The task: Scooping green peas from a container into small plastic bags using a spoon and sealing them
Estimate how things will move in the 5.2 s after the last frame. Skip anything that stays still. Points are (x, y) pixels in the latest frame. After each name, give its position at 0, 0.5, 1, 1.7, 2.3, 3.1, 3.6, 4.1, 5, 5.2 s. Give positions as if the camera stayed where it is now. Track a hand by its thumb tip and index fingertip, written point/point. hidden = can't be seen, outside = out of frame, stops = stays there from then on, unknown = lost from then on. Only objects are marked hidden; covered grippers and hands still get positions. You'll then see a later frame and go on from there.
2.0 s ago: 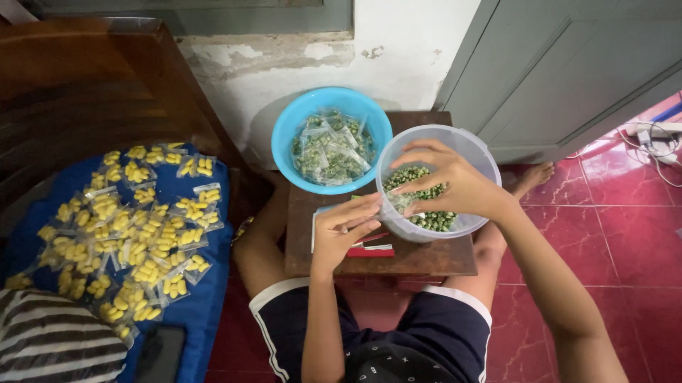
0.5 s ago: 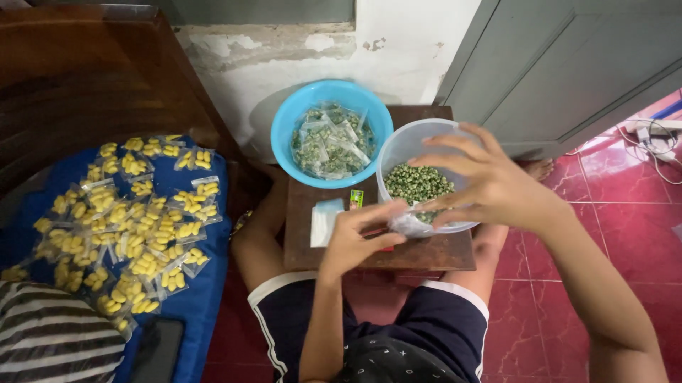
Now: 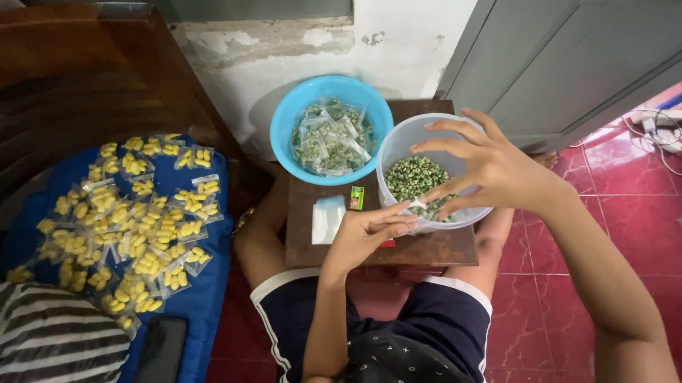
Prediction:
small clear plastic bag: (422, 214) (417, 212) (423, 210) (425, 194) (421, 191) (418, 196) (390, 185) (378, 188) (364, 185) (364, 183)
white plastic spoon: (419, 203) (419, 203) (419, 203) (419, 203) (419, 203) (419, 203) (419, 203) (418, 202) (405, 162) (414, 160)
left hand: (406, 228)/(411, 202) (404, 230)/(408, 200) (403, 225)/(409, 203) (400, 212)/(401, 202) (398, 216)/(400, 196) (395, 211)/(393, 194) (364, 200)/(368, 184) (363, 202)/(373, 190) (349, 195)/(355, 183) (350, 195)/(356, 184)
right hand: (437, 217)/(426, 201) (438, 217)/(424, 201) (445, 213)/(428, 198) (456, 189)/(445, 187) (446, 201)/(429, 182) (444, 199)/(431, 186) (413, 189)/(409, 174) (407, 209)/(401, 199) (426, 156)/(422, 158) (440, 153)/(433, 153)

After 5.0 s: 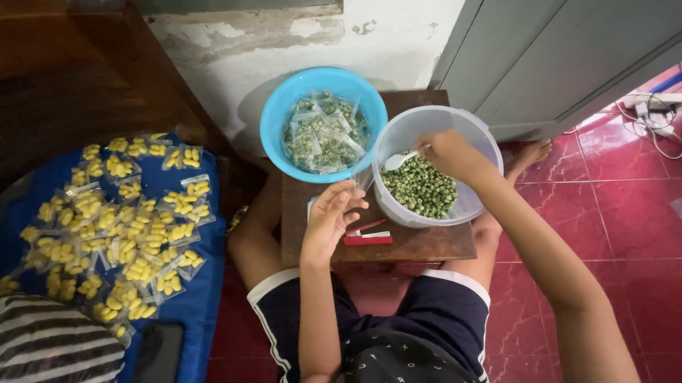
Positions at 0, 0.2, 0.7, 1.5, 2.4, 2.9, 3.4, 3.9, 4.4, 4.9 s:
white plastic spoon: (403, 159) (412, 156) (419, 153) (419, 151) (418, 153) (405, 162) (416, 154) (408, 158) (404, 164) (403, 161)
right hand: (423, 151)/(419, 153) (437, 147)/(430, 147) (445, 151)/(436, 146) (450, 148)/(439, 150) (450, 153)/(452, 154) (435, 158)/(433, 159) (447, 155)/(447, 154) (437, 155)/(434, 157) (436, 156)/(435, 153) (432, 145)/(428, 145)

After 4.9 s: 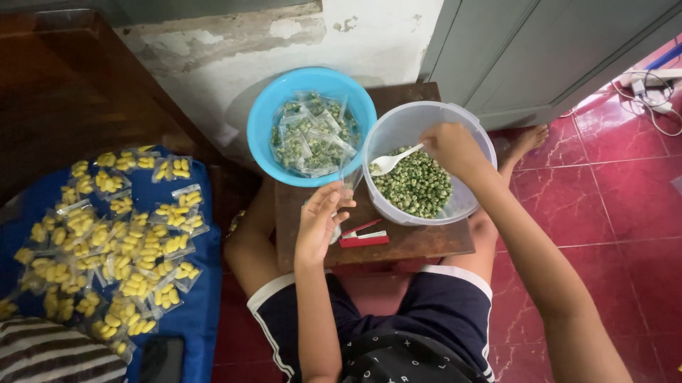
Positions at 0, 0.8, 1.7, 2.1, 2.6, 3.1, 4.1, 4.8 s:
small clear plastic bag: (347, 183) (344, 185) (347, 181) (330, 189) (320, 186) (326, 180) stops
white plastic spoon: (394, 160) (410, 155) (394, 150) (416, 117) (402, 156) (397, 158) (394, 161) (394, 153)
left hand: (336, 195)/(340, 183) (330, 196)/(332, 182) (348, 198)/(352, 186) (325, 203)/(339, 195) (318, 199)/(325, 189) (321, 196)/(328, 183) stops
right hand: (424, 141)/(420, 141) (448, 136)/(438, 139) (459, 136)/(441, 138) (512, 115)/(476, 111) (435, 149)/(431, 150) (429, 160)/(428, 158) (422, 160)/(422, 160) (425, 135)/(419, 134)

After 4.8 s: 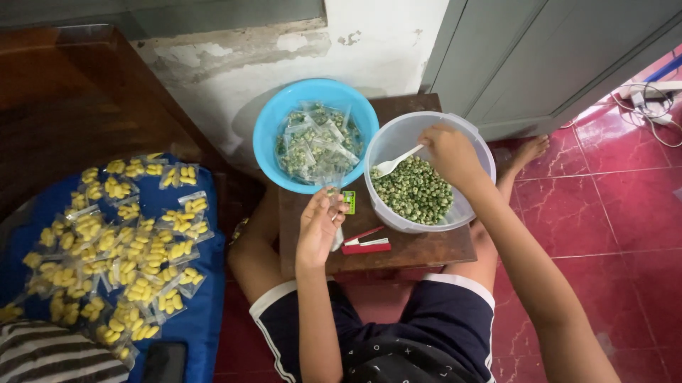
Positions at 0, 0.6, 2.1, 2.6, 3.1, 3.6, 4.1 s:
small clear plastic bag: (331, 187) (333, 189) (338, 194) (340, 194) (347, 189) (321, 187) (325, 190)
white plastic spoon: (396, 162) (401, 154) (400, 150) (397, 151) (369, 159) (396, 134) (411, 164)
right hand: (427, 144)/(422, 143) (438, 138)/(427, 140) (445, 130)/(430, 135) (436, 127)/(427, 134) (408, 145)/(399, 143) (454, 116)/(432, 123) (434, 145)/(433, 149)

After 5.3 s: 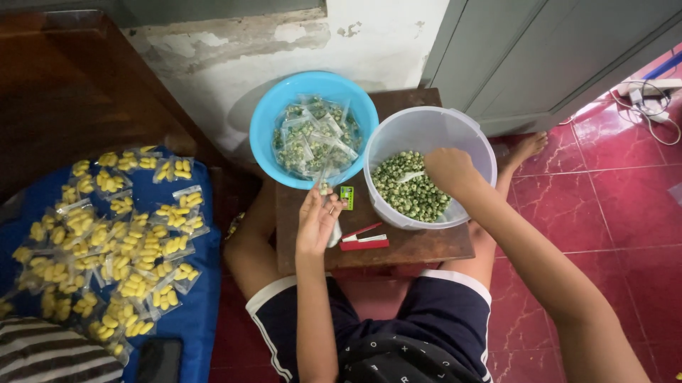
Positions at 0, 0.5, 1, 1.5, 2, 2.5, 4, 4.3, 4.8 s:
small clear plastic bag: (327, 183) (326, 182) (328, 182) (329, 183) (329, 184) (331, 185) (340, 189) stops
white plastic spoon: (411, 176) (406, 161) (402, 156) (393, 163) (396, 158) (399, 145) (403, 136) stops
left hand: (317, 192)/(324, 180) (316, 193)/(322, 181) (318, 193)/(325, 180) (319, 193)/(325, 180) (319, 195)/(323, 183) (321, 195)/(324, 184) (329, 194)/(330, 182) stops
right hand: (436, 170)/(439, 174) (435, 163)/(435, 163) (433, 155)/(432, 157) (424, 157)/(421, 155) (424, 143)/(418, 147) (431, 128)/(428, 135) (443, 120)/(437, 129) stops

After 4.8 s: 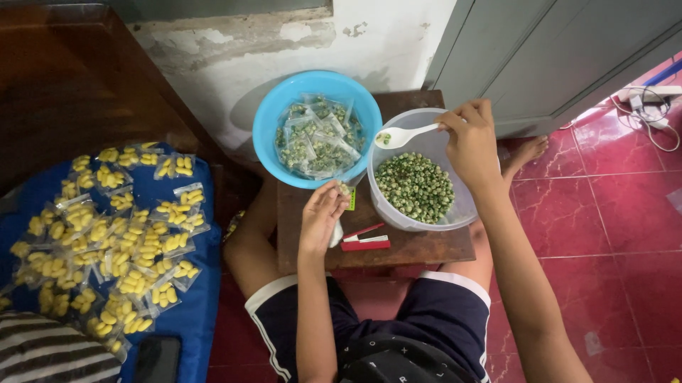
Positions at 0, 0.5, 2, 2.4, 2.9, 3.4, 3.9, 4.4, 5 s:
small clear plastic bag: (345, 187) (347, 188) (352, 184) (387, 174) (409, 172) (413, 184) (407, 191) (398, 201) (395, 202)
white plastic spoon: (405, 134) (392, 144) (408, 195) (407, 195) (405, 196) (404, 197) hidden hidden hidden
left hand: (334, 193)/(334, 181) (334, 193)/(333, 181) (343, 194)/(347, 181) (376, 182)/(378, 180) (396, 178)/(396, 178) (390, 185)/(390, 179) (394, 202)/(385, 177) (387, 208)/(383, 199) (393, 210)/(379, 198)
right hand: (445, 122)/(439, 128) (429, 125)/(420, 132) (426, 189)/(430, 171) (399, 196)/(395, 180) (417, 182)/(419, 179) (438, 187)/(438, 192) (417, 202)/(419, 201) (399, 208)/(404, 203) (408, 202)/(426, 182)

